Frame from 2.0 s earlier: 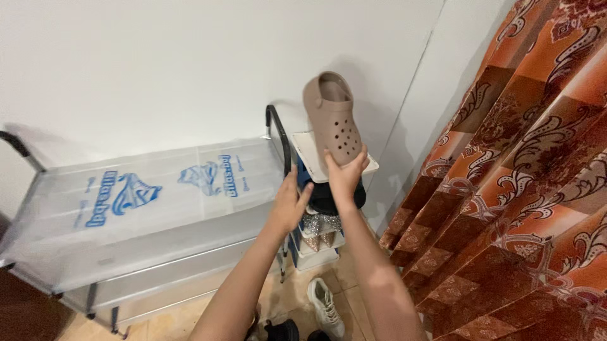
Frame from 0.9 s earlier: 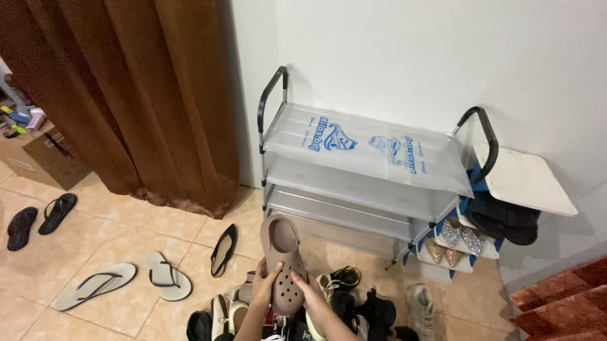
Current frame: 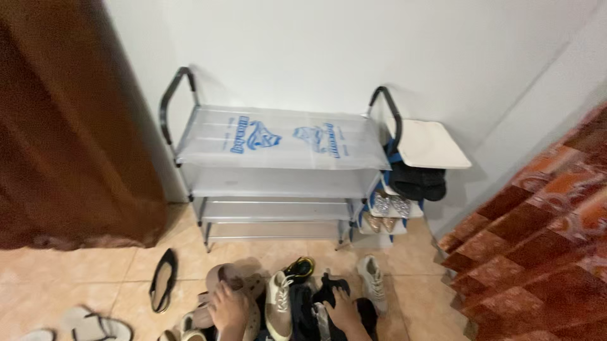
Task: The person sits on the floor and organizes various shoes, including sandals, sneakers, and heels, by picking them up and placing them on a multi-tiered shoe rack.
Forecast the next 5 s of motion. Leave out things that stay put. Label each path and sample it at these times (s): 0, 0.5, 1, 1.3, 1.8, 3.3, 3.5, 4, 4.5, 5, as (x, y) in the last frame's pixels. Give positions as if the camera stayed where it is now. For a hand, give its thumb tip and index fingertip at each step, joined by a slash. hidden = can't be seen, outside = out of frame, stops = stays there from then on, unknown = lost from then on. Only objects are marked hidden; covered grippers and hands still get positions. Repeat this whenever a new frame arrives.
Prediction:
black slide sandal: (406, 182) (406, 182) (406, 182) (406, 182) (407, 185) (327, 295) outside outside outside outside
black slide sandal: (432, 184) (432, 184) (432, 184) (432, 184) (434, 188) (377, 288) (362, 324) outside outside hidden
left hand: (245, 296)/(223, 281) (323, 276)/(312, 252) (357, 256)/(346, 237) (387, 220)/(373, 207) (389, 202)/(390, 209) (316, 305)/(308, 294) (294, 340)/(276, 330) outside outside (345, 305)/(336, 282)
right hand: (322, 300)/(334, 285) (372, 291)/(385, 285) (417, 213)/(421, 218) (426, 203)/(423, 212) (427, 206)/(424, 206) (378, 312)/(381, 301) (364, 337)/(371, 327) outside outside (376, 292)/(381, 290)

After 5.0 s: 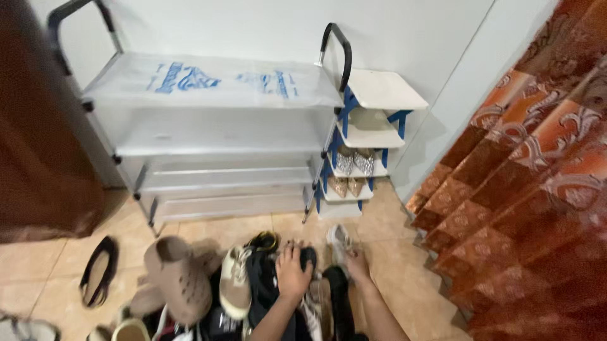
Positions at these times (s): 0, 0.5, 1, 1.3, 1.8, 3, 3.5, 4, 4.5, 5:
silver glitter heel: (344, 161) (344, 161) (341, 165) (346, 166) (358, 182) outside outside outside outside outside
left hand: (310, 265)/(299, 243) (337, 211)/(325, 190) (338, 211)/(327, 192) (337, 210)/(325, 191) (339, 219)/(330, 209) (162, 338)/(199, 304) outside/(188, 311) outside outside outside
right hand: (343, 252)/(348, 251) (347, 186)/(354, 184) (345, 175)/(344, 174) (352, 180)/(352, 178) (362, 214)/(358, 212) outside outside outside/(141, 329) outside/(154, 320) (180, 336)/(187, 305)

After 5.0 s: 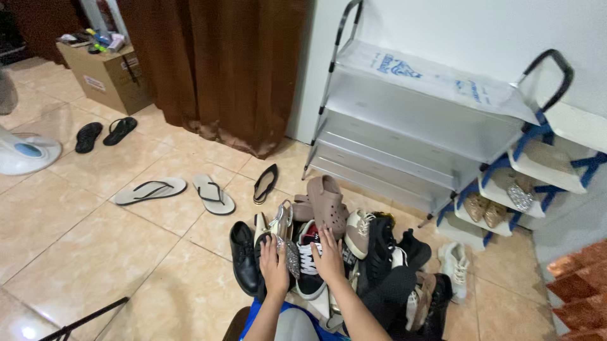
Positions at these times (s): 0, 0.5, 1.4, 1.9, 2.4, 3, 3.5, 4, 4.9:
silver glitter heel: (519, 194) (519, 194) (519, 194) (502, 206) (494, 208) (468, 238) (436, 193) (343, 199) (301, 225)
left hand: (284, 248)/(273, 236) (350, 243)/(337, 222) (446, 248)/(433, 224) (444, 237)/(430, 219) (431, 230)/(417, 216) (420, 222)/(412, 216) (399, 184)/(390, 172) (317, 157)/(355, 158) (280, 197)/(289, 192)
right hand: (313, 244)/(322, 228) (379, 254)/(396, 235) (476, 244)/(499, 238) (496, 213)/(515, 215) (494, 207)/(488, 212) (458, 262)/(458, 261) (429, 248)/(438, 247) (347, 251)/(372, 232) (313, 244)/(319, 229)

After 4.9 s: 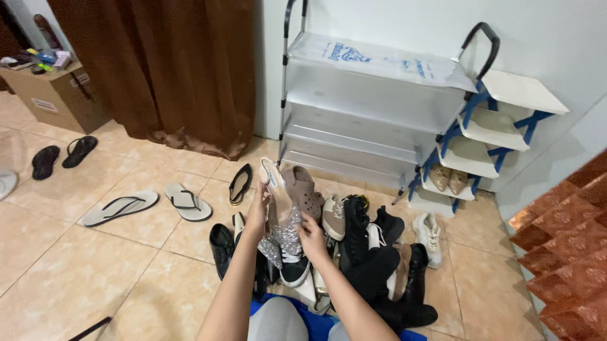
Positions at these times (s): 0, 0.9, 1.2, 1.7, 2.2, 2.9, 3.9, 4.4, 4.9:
silver glitter heel: (282, 210) (270, 221) stops
gold pointed mule: (439, 176) (439, 176) (439, 176) (439, 176) (439, 176) (426, 183) (375, 186) (291, 181) (251, 197)
left hand: (258, 185)/(267, 181) (316, 251)/(301, 231) (349, 258)/(338, 234) (390, 250)/(382, 226) (397, 247)/(389, 222) (387, 252)/(378, 230) (356, 194)/(350, 191) (273, 181)/(295, 175) (248, 188)/(260, 181)
right hand: (295, 226)/(300, 212) (351, 256)/(362, 239) (389, 259)/(403, 243) (415, 251)/(431, 240) (425, 209)/(438, 197) (429, 190)/(433, 181) (368, 216)/(373, 204) (295, 211)/(309, 182) (262, 233)/(280, 203)

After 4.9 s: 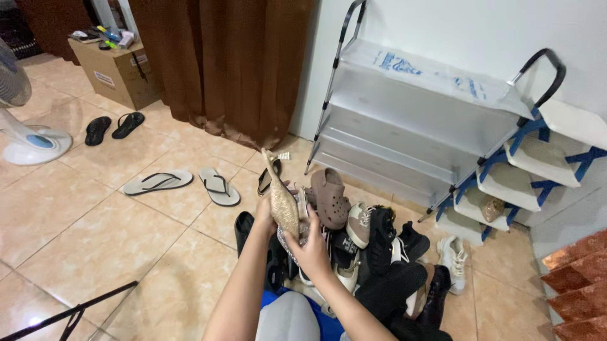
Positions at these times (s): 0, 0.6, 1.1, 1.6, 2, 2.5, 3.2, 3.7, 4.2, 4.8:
gold pointed mule: (282, 199) (267, 220) (222, 246) stops
gold pointed mule: (491, 208) (491, 208) (491, 208) (491, 208) (491, 208) (480, 217) (467, 224) (421, 242) (360, 239) (339, 243)
left hand: (276, 189)/(288, 184) (255, 219)/(267, 220) (315, 236)/(305, 215) (387, 254)/(384, 227) (413, 260)/(409, 237) (406, 267)/(404, 247) (412, 266)/(409, 248) (410, 242)/(408, 248) (353, 238)/(359, 226) (330, 239)/(341, 225)
right hand: (286, 234)/(307, 208) (281, 254)/(292, 235) (364, 255)/(373, 246) (426, 263)/(437, 257) (455, 247)/(462, 239) (474, 219)/(486, 217) (469, 229)/(475, 227) (427, 248)/(431, 239) (380, 246)/(381, 238) (342, 256)/(351, 243)

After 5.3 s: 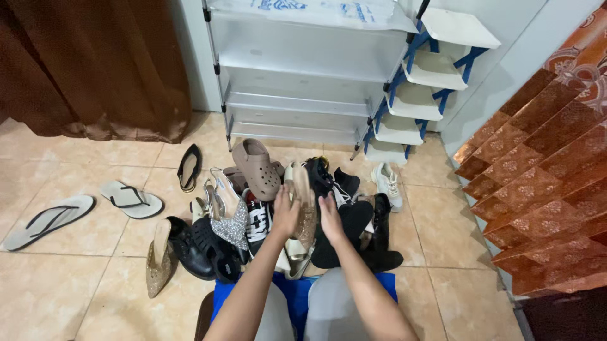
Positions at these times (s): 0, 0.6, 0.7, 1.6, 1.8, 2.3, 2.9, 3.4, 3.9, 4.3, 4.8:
taupe platform clog: (256, 169) (256, 169) (256, 169) (256, 169) (256, 169) (256, 169) (262, 164) (265, 167) (264, 126) (284, 108) (306, 117)
gold pointed mule: (303, 207) (314, 219) (314, 219) (314, 219) (314, 219) (314, 219) (314, 219) (314, 219) (314, 219) (314, 219) hidden
left hand: (298, 202)/(285, 187) (271, 234)/(254, 215) (270, 247)/(253, 228) (306, 218)/(297, 196) (287, 208)/(276, 187) (242, 203)/(229, 187) (258, 202)/(245, 186) (257, 205)/(246, 190) (272, 146)/(252, 137) (257, 126)/(288, 120) (269, 133)/(305, 133)
right hand: (322, 198)/(329, 192) (320, 236)/(332, 217) (320, 250)/(332, 229) (360, 223)/(375, 205) (348, 211)/(361, 193) (286, 192)/(294, 172) (260, 184)/(281, 159) (262, 191)/(284, 167) (263, 159)/(290, 128) (287, 150)/(323, 112) (284, 175)/(334, 147)

